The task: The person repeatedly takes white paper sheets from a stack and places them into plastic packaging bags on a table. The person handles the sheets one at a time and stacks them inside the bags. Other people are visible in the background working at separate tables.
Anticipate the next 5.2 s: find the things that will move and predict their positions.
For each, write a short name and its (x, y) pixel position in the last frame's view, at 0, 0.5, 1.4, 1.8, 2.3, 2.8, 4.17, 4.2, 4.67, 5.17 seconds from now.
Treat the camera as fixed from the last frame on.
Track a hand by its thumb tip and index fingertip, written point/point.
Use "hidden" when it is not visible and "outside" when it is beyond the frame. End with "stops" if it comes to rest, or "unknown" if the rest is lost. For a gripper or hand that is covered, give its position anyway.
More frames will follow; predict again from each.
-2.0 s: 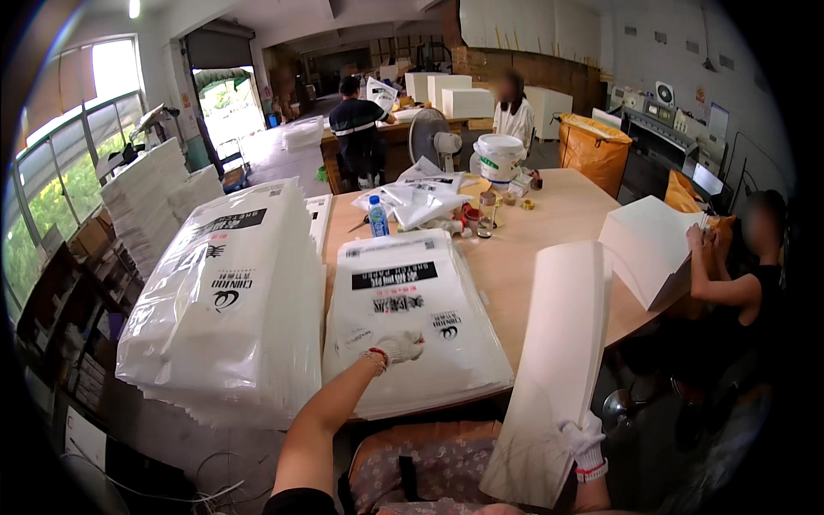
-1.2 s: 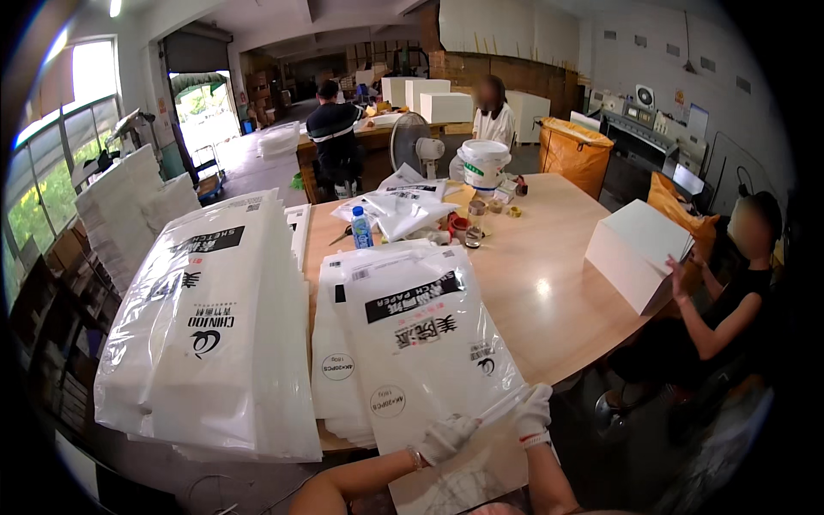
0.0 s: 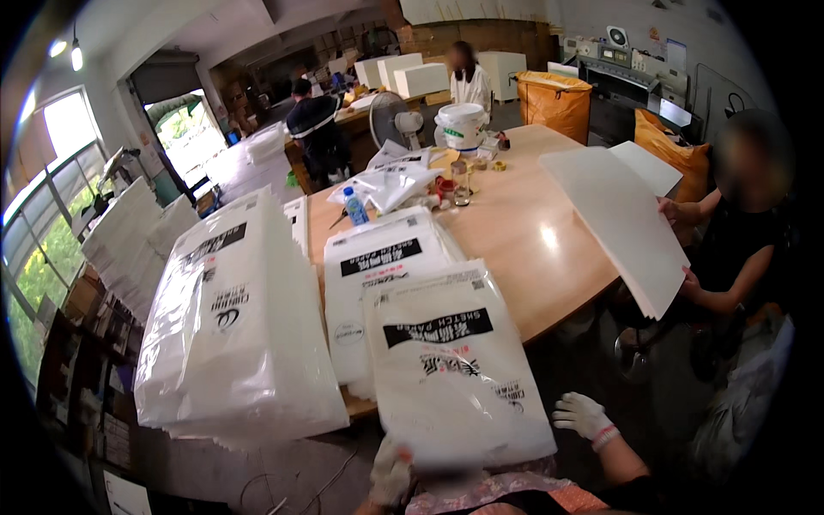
printed plastic bag: (451, 364) (233, 269) (208, 293) stops
white paper sheets: (618, 225) (618, 225) (618, 225) (560, 246) (551, 290) (542, 327) (442, 358) (440, 357) hidden hidden
printed plastic bag: (386, 277) (386, 277) (386, 277) (386, 277) (386, 277) (386, 277) (437, 293) (435, 298) (438, 369) (421, 342)
left hand: (406, 459)/(411, 456) (134, 392)/(117, 382) (411, 433)/(411, 430) (465, 415)/(469, 409) (514, 339)/(518, 338) (537, 403)/(527, 370) (365, 384)/(366, 377) (363, 387)/(362, 380) (387, 472)/(389, 467) (358, 424)/(368, 418)
right hand: (578, 399)/(566, 399) (355, 326)/(337, 328) (561, 332)/(570, 304) (566, 323)/(567, 306) (543, 376)/(540, 365) (541, 371)/(540, 363) (505, 346)/(513, 328) (508, 352)/(515, 334) (534, 433)/(539, 415) (497, 395)/(487, 394)

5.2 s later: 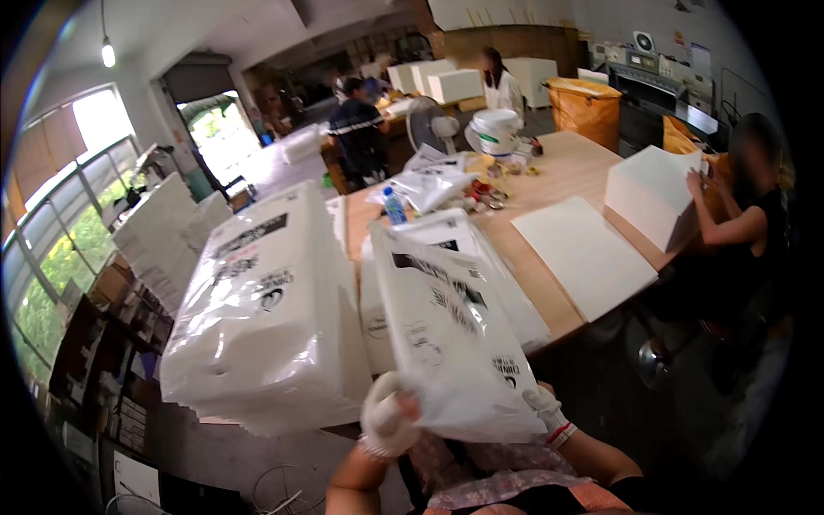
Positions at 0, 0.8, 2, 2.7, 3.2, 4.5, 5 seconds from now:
printed plastic bag: (451, 335) (245, 283) stops
white paper sheets: (583, 254) (583, 254) (560, 334) (567, 346) (543, 343) (487, 358) hidden
printed plastic bag: (431, 251) (431, 251) (431, 251) (431, 251) (421, 279) (465, 271) (489, 370)
left hand: (387, 404)/(397, 399) (338, 475)/(335, 472) (527, 370)/(522, 363) (490, 367)/(491, 353) (457, 324)/(459, 328) (408, 347)/(409, 337) (429, 483)/(431, 475)
right hand: (521, 391)/(511, 391) (544, 336)/(542, 315) (606, 346)/(593, 352) (582, 367)/(581, 360) (585, 394)/(590, 391) (551, 309)/(550, 303) (578, 457)/(572, 453)

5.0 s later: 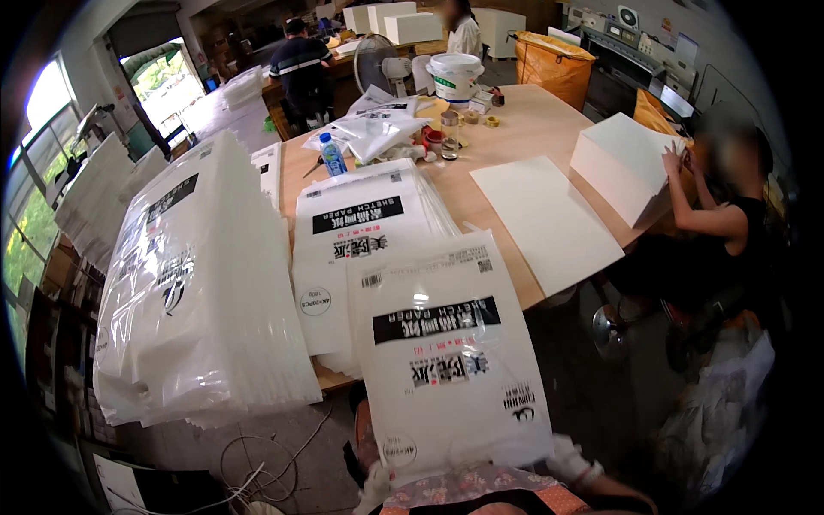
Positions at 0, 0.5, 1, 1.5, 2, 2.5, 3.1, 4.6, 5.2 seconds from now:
printed plastic bag: (444, 360) (445, 341) (125, 268) (157, 268) stops
white paper sheets: (547, 219) (547, 219) (547, 219) (547, 219) (553, 213) (546, 307) (546, 311) (434, 349) hidden
printed plastic bag: (360, 245) (360, 245) (360, 245) (360, 245) (360, 245) (360, 245) (379, 257) (418, 285) (423, 356)
left hand: (387, 468)/(387, 460) (411, 428)/(415, 428) (59, 379)/(60, 367) (320, 453)/(314, 452) (489, 341)/(490, 339) (503, 339)/(501, 313) (376, 316)/(365, 310) (399, 373)/(397, 355) (367, 461)/(371, 454)
right hand: (539, 442)/(532, 436) (505, 385)/(490, 380) (218, 363)/(227, 367) (527, 270)/(535, 255) (548, 282)/(549, 281) (578, 327)/(566, 326) (565, 355)/(561, 346) (519, 331)/(527, 322) (512, 427)/(515, 406)

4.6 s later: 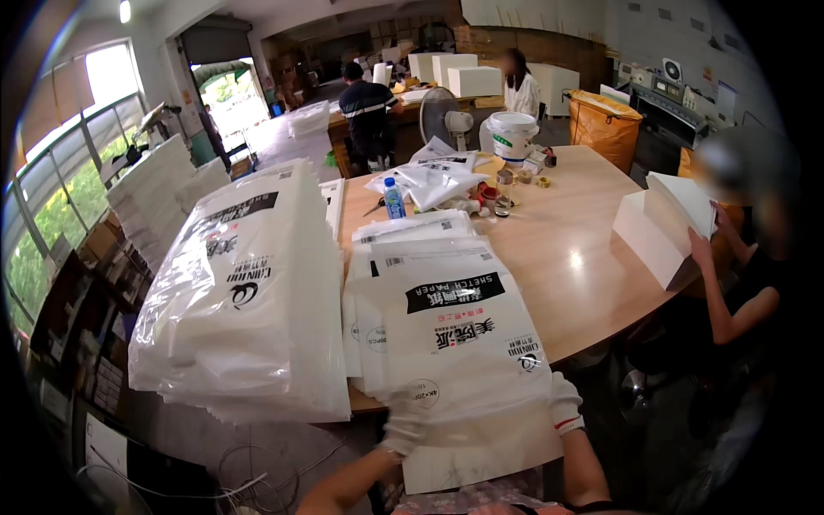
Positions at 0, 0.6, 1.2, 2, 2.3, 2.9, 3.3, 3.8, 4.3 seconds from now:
printed plastic bag: (463, 328) (456, 394) (327, 316) (229, 260) stops
white paper sheets: hidden (580, 285) (580, 285) (580, 285) (588, 281) (568, 366) (557, 375) (495, 376) (482, 374)
printed plastic bag: (367, 309) (367, 309) (367, 309) (367, 309) (367, 309) (367, 309) (367, 309) (414, 293) (419, 281)
left hand: (432, 405)/(433, 389) (379, 484)/(385, 479) (195, 424)/(199, 392) (348, 465)/(346, 462) (411, 424)/(408, 422) (516, 386)/(519, 377) (500, 398)/(501, 378) (446, 327)/(448, 334) (454, 290)/(456, 287)
right hand: (550, 383)/(558, 377) (527, 473)/(534, 454) (458, 368)/(445, 355) (563, 361)/(576, 335) (578, 350)/(582, 340) (617, 382)/(606, 384) (562, 397)/(563, 386) (540, 432)/(553, 427) (537, 453)/(547, 447)

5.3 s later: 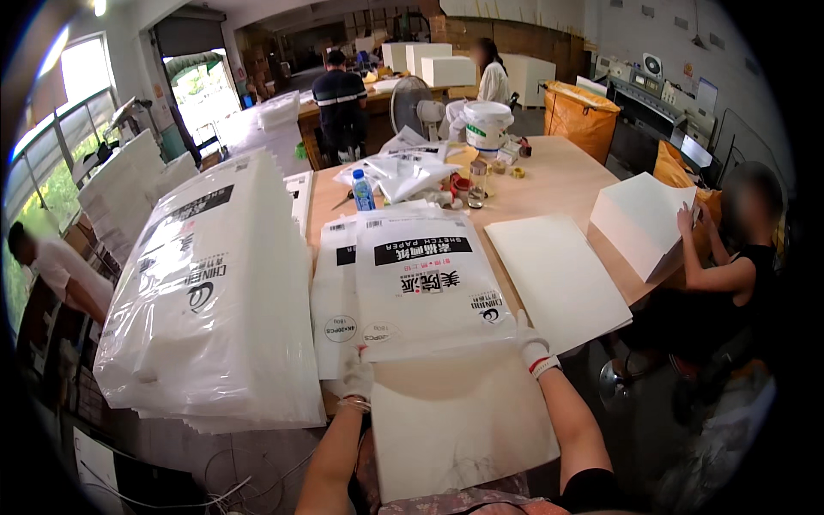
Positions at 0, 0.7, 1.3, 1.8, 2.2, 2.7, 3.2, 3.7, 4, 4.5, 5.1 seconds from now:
printed plastic bag: (431, 286) (443, 373) (313, 307) (191, 281) (182, 270) stops
white paper sheets: (558, 279) (558, 279) (558, 279) (558, 279) (558, 279) (559, 275) (549, 343) (540, 369) (565, 359) (557, 349) (477, 399)
printed plastic bag: (339, 296) (339, 296) (339, 296) (339, 296) (339, 296) (339, 296) (339, 296) (339, 296) (415, 296) (404, 303) (404, 300)
left hand: (366, 358)/(361, 351) (364, 474)/(358, 466) (213, 439)/(209, 427) (147, 402)/(142, 392) (425, 389)/(413, 363) (488, 398)/(493, 386) (502, 364)/(503, 360) (515, 369)/(518, 359) (419, 311)/(422, 306) (404, 370)/(397, 371) (417, 296)/(416, 294)
right hand: (516, 336)/(521, 321) (545, 455)/(551, 429) (428, 382)/(421, 361) (288, 394)/(272, 384) (541, 364)/(554, 333) (550, 346)/(558, 328) (596, 355)/(596, 356) (549, 387)/(548, 382) (571, 396)/(572, 391) (578, 403)/(578, 395) (516, 450)/(533, 441)

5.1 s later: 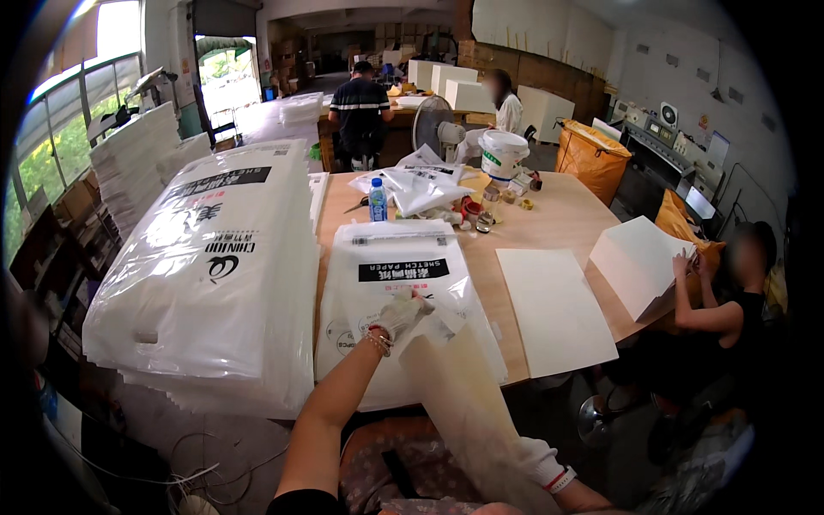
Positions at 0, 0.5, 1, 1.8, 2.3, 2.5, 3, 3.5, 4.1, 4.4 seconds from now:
white paper sheets: (470, 406) (441, 393) (435, 396) hidden hidden hidden hidden hidden hidden hidden
printed plastic bag: (406, 306) (437, 315) (428, 321) (429, 358) (192, 196) (196, 238) (187, 238) stops
white paper sheets: (556, 309) (556, 309) (556, 309) (556, 309) (556, 309) (556, 309) (558, 307) (549, 354) (521, 379) (503, 365)
printed plastic bag: hidden (412, 307) (412, 307) (412, 307) (412, 307) (412, 307) (412, 307) (412, 307) (412, 307) (394, 306)
left hand: (418, 304)/(418, 302) (459, 399)/(464, 385) (349, 392)/(353, 386) (377, 416)/(378, 416) (40, 293)/(40, 278) (74, 307)/(76, 298) (346, 450)/(350, 452) (489, 376)/(493, 366) (461, 439)/(465, 408) (391, 367)/(385, 369)
right hand: (499, 462)/(516, 455) (512, 386)/(530, 371) (502, 396)/(504, 379) (488, 431)/(484, 423) (301, 302)/(277, 311) (245, 349)/(240, 350) (534, 379)/(539, 359) (556, 391)/(555, 387) (493, 423)/(496, 416) (510, 425)/(504, 417)

